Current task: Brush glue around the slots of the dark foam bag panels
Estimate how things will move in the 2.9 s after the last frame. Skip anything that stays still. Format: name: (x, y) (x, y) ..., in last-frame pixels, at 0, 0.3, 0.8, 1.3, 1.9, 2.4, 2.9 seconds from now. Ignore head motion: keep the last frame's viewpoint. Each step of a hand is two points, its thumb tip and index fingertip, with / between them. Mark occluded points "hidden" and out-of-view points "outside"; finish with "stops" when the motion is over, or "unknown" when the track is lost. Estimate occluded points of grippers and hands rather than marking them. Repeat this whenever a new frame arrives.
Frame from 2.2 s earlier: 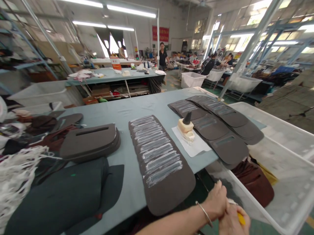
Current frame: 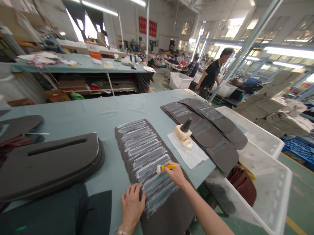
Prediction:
yellow-handled glue brush: (165, 168) (174, 155) (178, 152) (177, 149) (175, 152) (186, 155) (238, 136)
fanned batch of dark foam panels: (160, 191) (160, 191) (160, 191) (160, 191) (163, 190) (164, 165) (220, 158)
right hand: (169, 166)/(167, 167) (175, 155)/(173, 156) (176, 154)/(173, 153) (174, 161)/(173, 154) (173, 160)/(172, 155) (184, 163)/(180, 161) (234, 144)/(231, 142)

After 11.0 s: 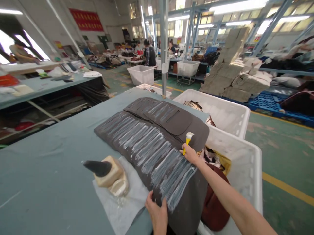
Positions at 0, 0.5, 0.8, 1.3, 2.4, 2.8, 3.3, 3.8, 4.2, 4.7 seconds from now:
yellow-handled glue brush: (187, 143) (203, 161) (204, 164) (208, 167) (215, 113) (209, 106) (207, 103) (204, 117) (196, 117) (197, 116)
fanned batch of dark foam panels: (174, 180) (174, 178) (173, 176) (155, 160) stops
small batch of dark foam panels: hidden hidden hidden (190, 196) (196, 127) (192, 121) (192, 119) (190, 130) (188, 129) (187, 127)
left hand: (161, 197)/(153, 192) (162, 197)/(153, 195) (162, 200)/(154, 196) (169, 208)/(161, 195) (181, 136)/(174, 129) (179, 130)/(172, 124) (182, 127)/(175, 120) (180, 136)/(175, 132) (178, 134)/(174, 132) (175, 130)/(173, 125)
right hand: (182, 151)/(183, 150) (196, 164)/(199, 161) (198, 170)/(199, 166) (199, 170)/(204, 168) (209, 119)/(210, 116) (203, 112)/(204, 109) (203, 110)/(202, 107) (202, 123)/(201, 120) (194, 122)/(194, 119) (194, 120)/(194, 119)

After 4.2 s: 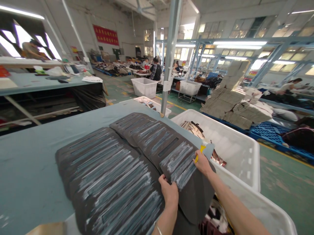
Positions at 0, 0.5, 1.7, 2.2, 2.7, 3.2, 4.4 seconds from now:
yellow-handled glue brush: (199, 153) (200, 152) (171, 138) (175, 137) (182, 134) (163, 150) (172, 134)
left hand: (171, 182)/(166, 175) (168, 176)/(166, 167) (167, 172)/(163, 162) stops
right hand: (195, 160)/(196, 156) (196, 158)/(195, 156) (171, 140)/(170, 141) (178, 135)/(177, 136) (182, 135)/(182, 135) (166, 148)/(165, 149) (173, 134)/(171, 134)

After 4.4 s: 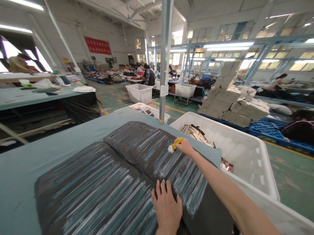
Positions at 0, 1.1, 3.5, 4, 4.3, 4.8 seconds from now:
yellow-handled glue brush: (175, 145) (206, 151) hidden hidden hidden hidden
right hand: (176, 145)/(174, 145) (207, 153)/(204, 150) unknown

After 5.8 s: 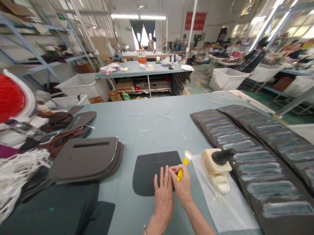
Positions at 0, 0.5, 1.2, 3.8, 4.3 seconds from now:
yellow-handled glue brush: (184, 166) outside outside (259, 216) hidden
left hand: (171, 185)/(173, 171) outside/(195, 230) outside outside (163, 198)/(158, 184)
right hand: (171, 170)/(176, 172) (203, 226)/(203, 228) outside (257, 211)/(250, 207) unknown

